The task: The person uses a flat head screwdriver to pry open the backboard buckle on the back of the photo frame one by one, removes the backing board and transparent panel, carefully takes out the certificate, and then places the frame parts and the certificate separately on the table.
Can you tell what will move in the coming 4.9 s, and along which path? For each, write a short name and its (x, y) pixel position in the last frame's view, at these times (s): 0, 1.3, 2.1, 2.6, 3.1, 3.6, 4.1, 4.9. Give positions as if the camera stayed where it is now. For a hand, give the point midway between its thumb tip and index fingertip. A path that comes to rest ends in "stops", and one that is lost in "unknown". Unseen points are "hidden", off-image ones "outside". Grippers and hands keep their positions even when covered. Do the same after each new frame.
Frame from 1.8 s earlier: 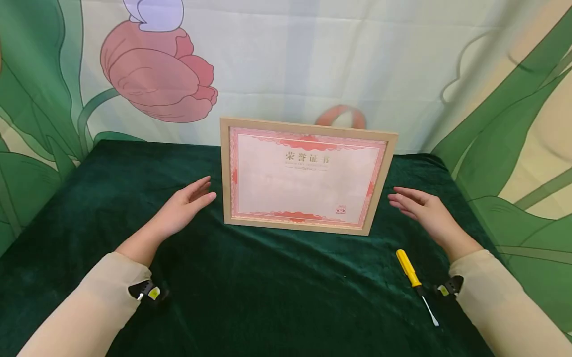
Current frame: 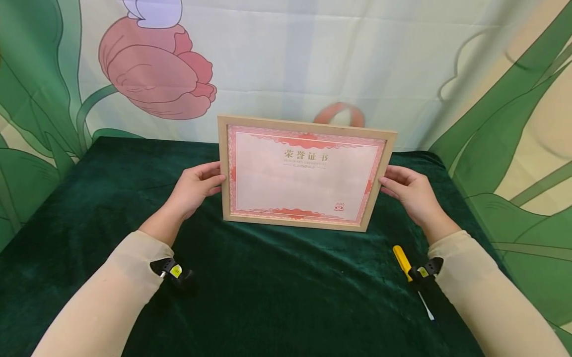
wooden photo frame with certificate: (303, 176) (304, 175) (303, 185) (303, 194) (300, 198) (300, 197) (296, 209) (295, 220)
left hand: (232, 169) (230, 175) (224, 173) (224, 183) (222, 189) (224, 193) (224, 207) (226, 215)
right hand: (372, 173) (380, 176) (380, 180) (381, 186) (376, 193) (374, 197) (364, 212) (362, 224)

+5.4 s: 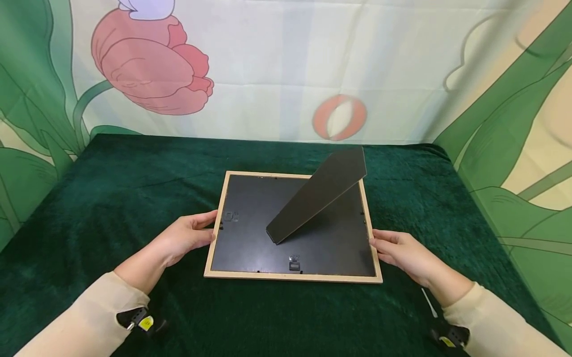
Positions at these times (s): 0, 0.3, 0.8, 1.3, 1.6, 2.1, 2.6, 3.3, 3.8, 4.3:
left hand: (225, 219) (224, 223) (224, 224) (226, 224) (228, 233) (230, 250) stops

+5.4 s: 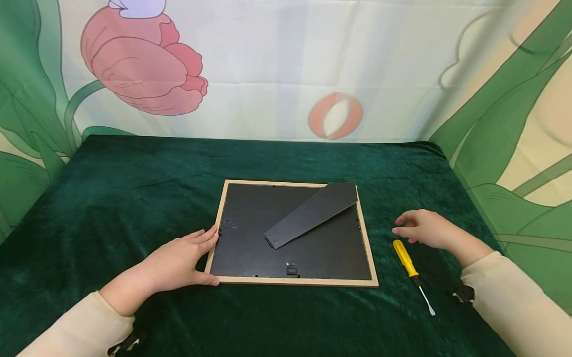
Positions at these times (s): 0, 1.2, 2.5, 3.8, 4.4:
yellow-handled flat head screwdriver: (413, 275) (380, 229) (312, 240) (302, 242) (305, 250)
right hand: (383, 225) (377, 207) (312, 218) (300, 226) (303, 246)

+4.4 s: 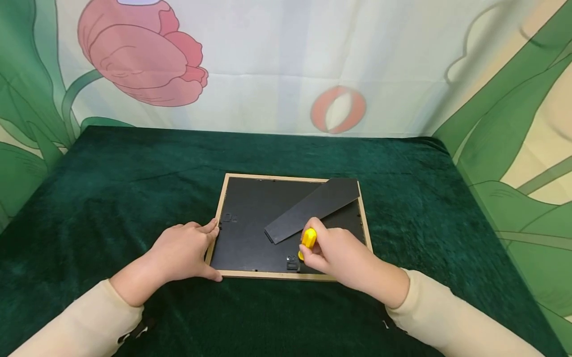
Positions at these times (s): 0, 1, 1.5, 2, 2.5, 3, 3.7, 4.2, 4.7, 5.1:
yellow-handled flat head screwdriver: (306, 246) (311, 238) (310, 237) (311, 237) (309, 237) (308, 237) (307, 238) (312, 253) (315, 262) (300, 237)
left hand: (227, 247) (227, 247) (231, 247) (240, 249) (244, 250) (247, 250) unknown
right hand: (304, 241) (310, 221) (309, 221) (309, 220) (306, 222) (305, 232) (301, 236) (306, 253) (307, 258) (294, 232)

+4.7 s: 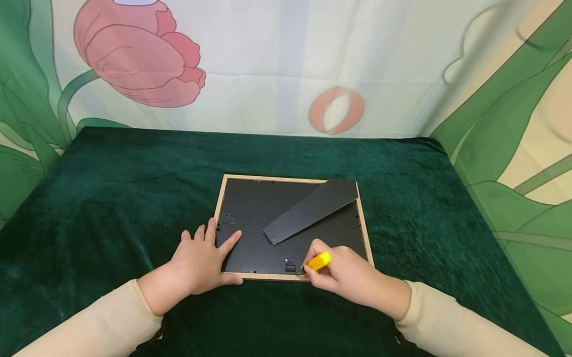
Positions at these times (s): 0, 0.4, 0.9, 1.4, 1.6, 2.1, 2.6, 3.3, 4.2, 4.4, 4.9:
yellow-handled flat head screwdriver: (314, 264) (299, 238) (273, 240) (267, 245) (268, 246) (266, 259) (273, 246) (258, 222) (236, 216) (231, 215) (219, 210)
right hand: (306, 260) (293, 234) (269, 237) (264, 245) (263, 249) (262, 260) (268, 243) (263, 218) (239, 211) (233, 208) (218, 207)

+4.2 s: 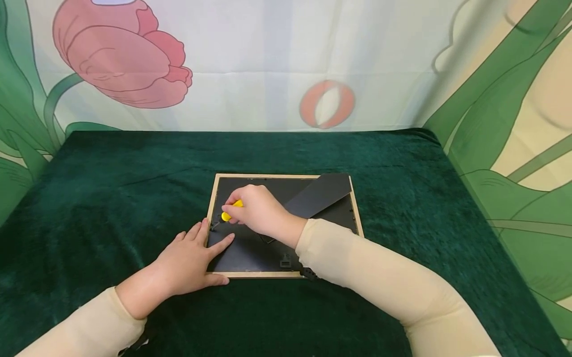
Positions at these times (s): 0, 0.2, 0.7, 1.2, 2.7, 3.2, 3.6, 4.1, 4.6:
yellow-handled flat head screwdriver: (227, 215) (222, 214) (209, 210) (226, 212) (215, 210) (218, 211) (218, 217) (221, 214) (224, 211)
right hand: (230, 210) (224, 208) (208, 207) (229, 205) (216, 203) (220, 203) (220, 208) (203, 207) (223, 203)

